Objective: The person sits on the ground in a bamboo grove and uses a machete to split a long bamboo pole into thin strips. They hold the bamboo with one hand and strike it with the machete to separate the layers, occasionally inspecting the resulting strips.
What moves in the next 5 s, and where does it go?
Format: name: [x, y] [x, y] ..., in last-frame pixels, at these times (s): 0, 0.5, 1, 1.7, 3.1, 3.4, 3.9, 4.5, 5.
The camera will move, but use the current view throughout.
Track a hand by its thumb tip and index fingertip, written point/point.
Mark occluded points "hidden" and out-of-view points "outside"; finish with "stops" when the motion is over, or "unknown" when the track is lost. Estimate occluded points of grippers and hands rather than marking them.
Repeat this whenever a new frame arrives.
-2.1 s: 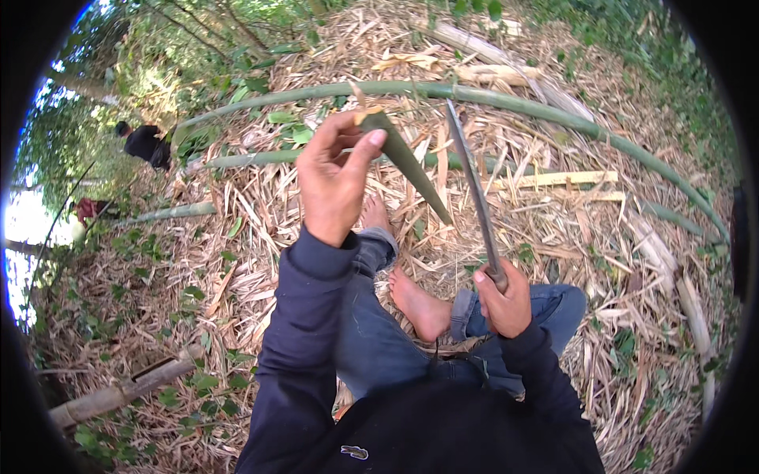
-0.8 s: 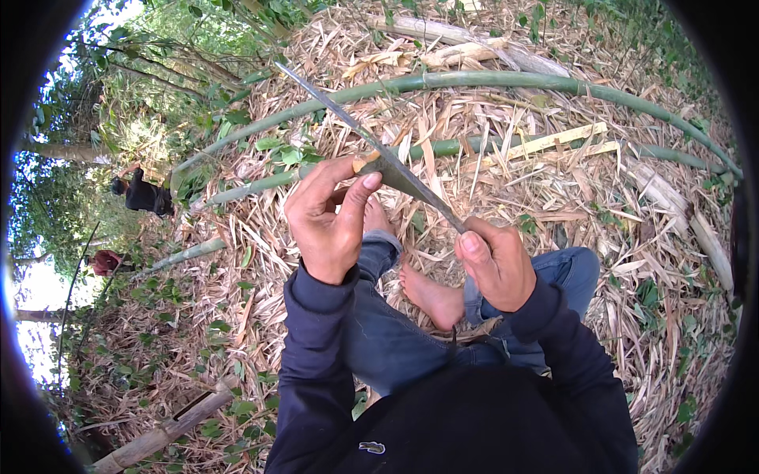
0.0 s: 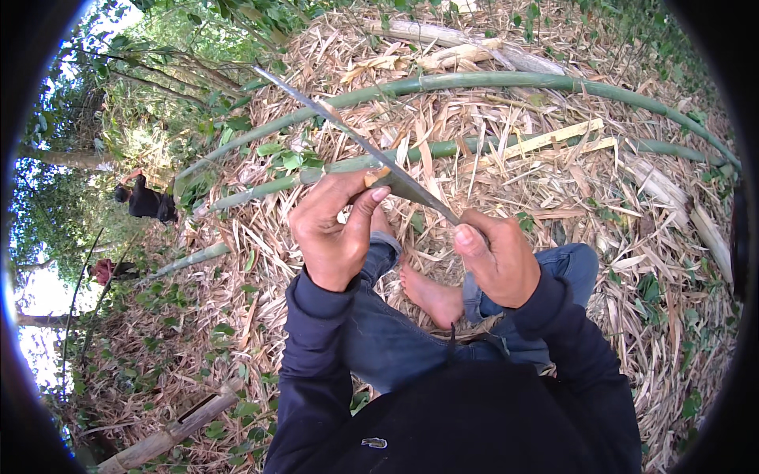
machete: [374, 154] [404, 159] [441, 188] [457, 221] [471, 217] [493, 234] [487, 211] [444, 134] [419, 149]
split bamboo strip: [403, 188] [411, 196] [428, 193] [372, 175] [355, 181] [381, 194] [388, 191] [414, 180] [426, 183]
left hand: [380, 191]/[374, 178] [357, 33]/outside [366, 74]/[350, 35] [320, 165]/[313, 159] [290, 163]/[279, 155] [350, 158]/[340, 148] [366, 150]/[360, 147] [388, 158]/[380, 139] [405, 161]/[397, 142]
right hand: [457, 231]/[457, 241] [479, 233]/[485, 259] [483, 239]/[487, 252] [468, 236]/[480, 260] [484, 231]/[499, 256] [508, 241]/[512, 263] [503, 224]/[507, 247] [500, 213]/[489, 240] [492, 230]/[483, 254]

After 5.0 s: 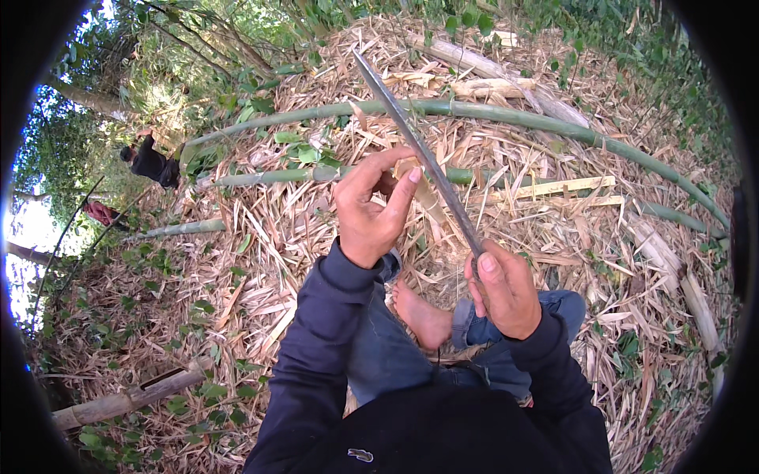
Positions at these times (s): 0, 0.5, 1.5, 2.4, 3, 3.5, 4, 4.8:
machete: [429, 164] [433, 162] [441, 162] [428, 207] [463, 245] [415, 176] [390, 205] [441, 231]
split bamboo strip: [429, 198] [430, 196] [435, 191] [425, 197] [404, 181] [419, 185] [410, 201] [382, 198]
left hand: [414, 172]/[409, 152] [417, 176]/[414, 155] [399, 176]/[369, 131] [413, 184]/[406, 173] [366, 151]/[360, 138] [382, 158]/[372, 142] [352, 184]/[344, 180] [293, 186]/[291, 173]
right hand: [484, 255]/[471, 277] [488, 252]/[474, 276] [494, 252]/[484, 282] [462, 257]/[463, 268] [475, 263]/[475, 289] [459, 255]/[449, 263] [431, 269]/[426, 275] [454, 259]/[453, 281]

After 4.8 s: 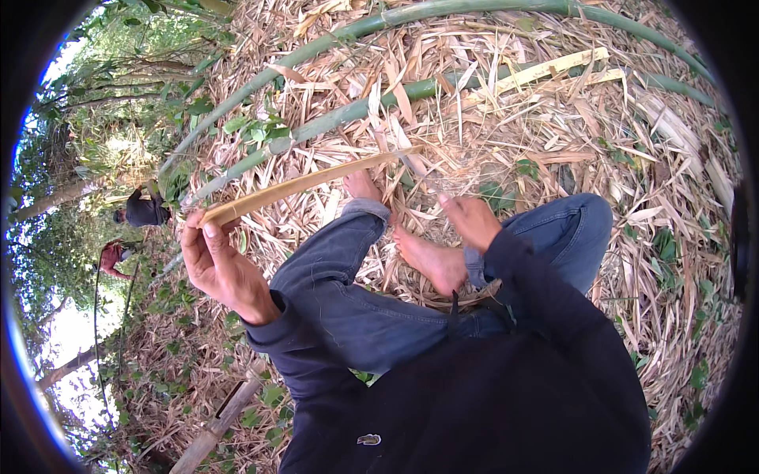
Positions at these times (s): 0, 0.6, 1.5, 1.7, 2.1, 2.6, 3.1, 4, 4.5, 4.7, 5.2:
machete: [415, 169] [335, 197] [446, 155] [466, 141] [462, 151] [452, 171] [465, 152] [450, 135] [334, 179] [382, 178] [423, 172]
split bamboo strip: [311, 180] [305, 187] [306, 175] [255, 186] [232, 174] [448, 206] [307, 171] [294, 165] [309, 168] [303, 175] [310, 171]
left hand: [205, 229]/[200, 212] [206, 234]/[207, 216] [194, 227]/[192, 214] [158, 227]/[152, 214] [98, 160]/[103, 138] [471, 268]/[484, 245] [281, 155]/[275, 154] [221, 170]/[215, 161] [231, 184]/[222, 174] [228, 193]/[219, 184] [222, 196]/[215, 187]
right hand: [440, 200]/[450, 220] [398, 231]/[412, 236] [458, 171]/[476, 191] [477, 163]/[498, 164] [449, 177]/[450, 156] [470, 198]/[474, 216] [481, 189]/[487, 168] [478, 184]/[486, 176] [404, 241]/[410, 221] [425, 234]/[429, 217] [452, 214]/[456, 209]

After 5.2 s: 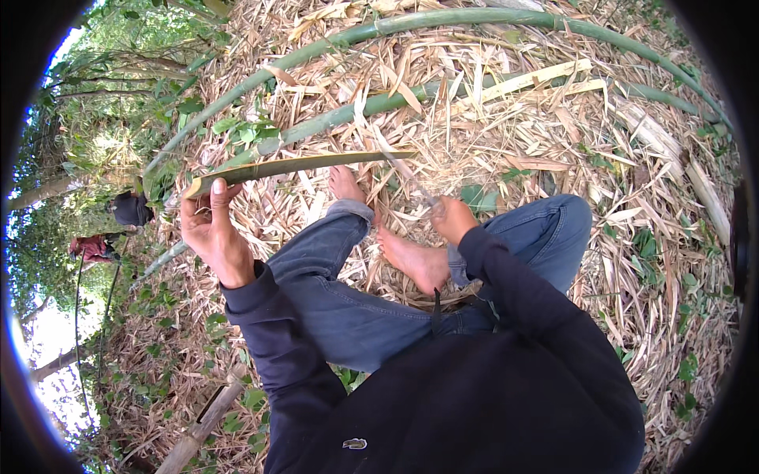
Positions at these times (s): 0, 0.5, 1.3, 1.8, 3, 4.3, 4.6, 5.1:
machete: [407, 174] [436, 172] [424, 169] [443, 189] [412, 167] [407, 183] [432, 178] [444, 177]
split bamboo strip: [302, 164] [301, 160] [298, 189] [309, 186] [307, 200] [303, 203] [309, 202] [313, 192]
left hand: [216, 183]/[210, 174] [213, 180]/[206, 169] [261, 181]/[257, 171] [237, 202]/[229, 192] [275, 189]/[261, 180] [276, 185]/[263, 180] [266, 181]/[254, 182] [271, 166]/[254, 170]
right hand: [435, 214]/[438, 209] [447, 209]/[451, 206] [451, 215]/[454, 208] [447, 218]/[452, 206] [441, 210]/[446, 205] [435, 232]/[446, 228] [448, 218]/[455, 215] [462, 210]/[469, 208]

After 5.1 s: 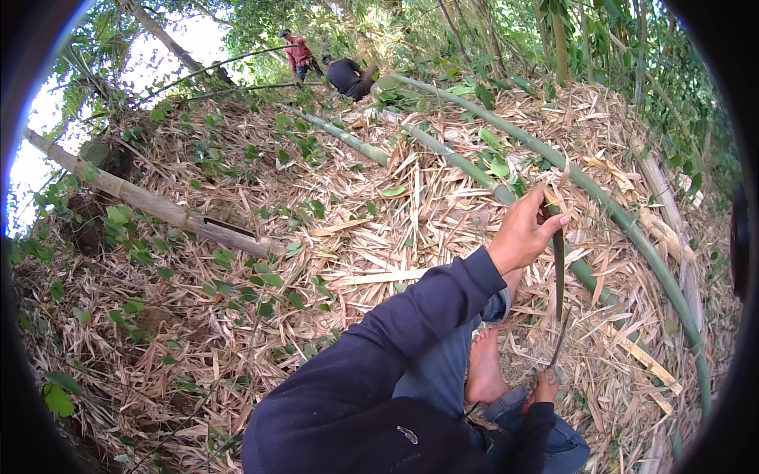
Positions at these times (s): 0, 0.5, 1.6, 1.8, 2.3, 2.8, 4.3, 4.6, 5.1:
machete: [559, 344] [608, 312] [606, 362] [587, 378] [580, 393] [598, 433] [558, 334] [564, 340] [550, 343]
split bamboo strip: [559, 261] [572, 280] [595, 343] [570, 365] [573, 378] [613, 357] [571, 282] [564, 275] [559, 277]
left hand: [565, 221]/[553, 207] [595, 217]/[582, 210] [564, 392]/[576, 382] [515, 424]/[540, 418] [530, 437]/[540, 436] [641, 336]/[641, 321] [553, 229]/[548, 221] [544, 221]/[539, 213] [532, 215]/[528, 201]
right hand: [539, 372]/[543, 376] [563, 351]/[577, 345] [582, 370]/[576, 366] [571, 381]/[565, 375] [579, 394]/[572, 391] [585, 436]/[584, 435] [539, 361]/[545, 359] [543, 369]/[547, 368] [533, 375]/[541, 371]

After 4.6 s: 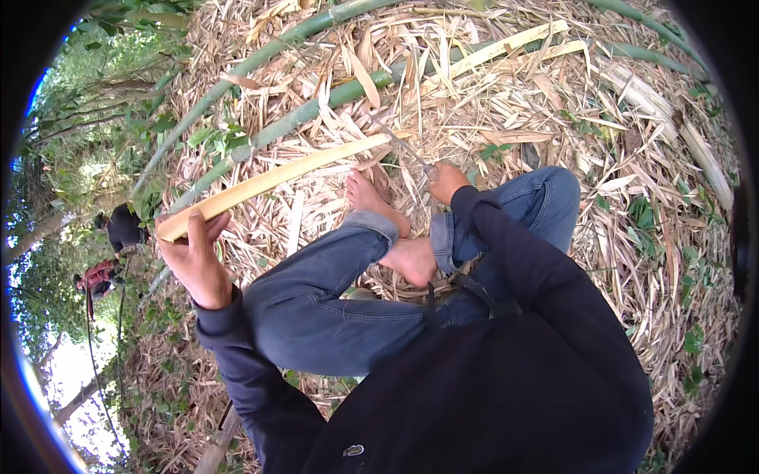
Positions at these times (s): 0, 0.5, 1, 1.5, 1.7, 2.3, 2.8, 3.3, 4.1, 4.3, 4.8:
machete: [404, 147] [395, 171] [418, 144] [368, 177] [413, 153] [417, 150] [406, 162] [351, 190] [426, 155] [359, 179] [406, 168]
split bamboo strip: [275, 178] [284, 175] [288, 169] [288, 181] [285, 178] [286, 178] [290, 165] [290, 172] [292, 170] [289, 174] [290, 177]
left hand: [192, 213]/[188, 212] [189, 220]/[182, 213] [188, 215]/[179, 207] [192, 227]/[187, 220] [196, 223]/[188, 217] [193, 221]/[188, 217] [182, 216]/[166, 199] [179, 214]/[173, 213] [176, 204]/[172, 205] [173, 210]/[173, 216] [176, 210]/[173, 211]
right hand: [425, 186]/[430, 177] [423, 205]/[425, 191] [429, 188]/[436, 179] [420, 214]/[423, 196] [428, 196]/[434, 186] [432, 188]/[438, 180] [416, 198]/[426, 185] [398, 229]/[402, 206] [428, 188]/[435, 184] [402, 221]/[409, 205] [414, 199]/[419, 189]

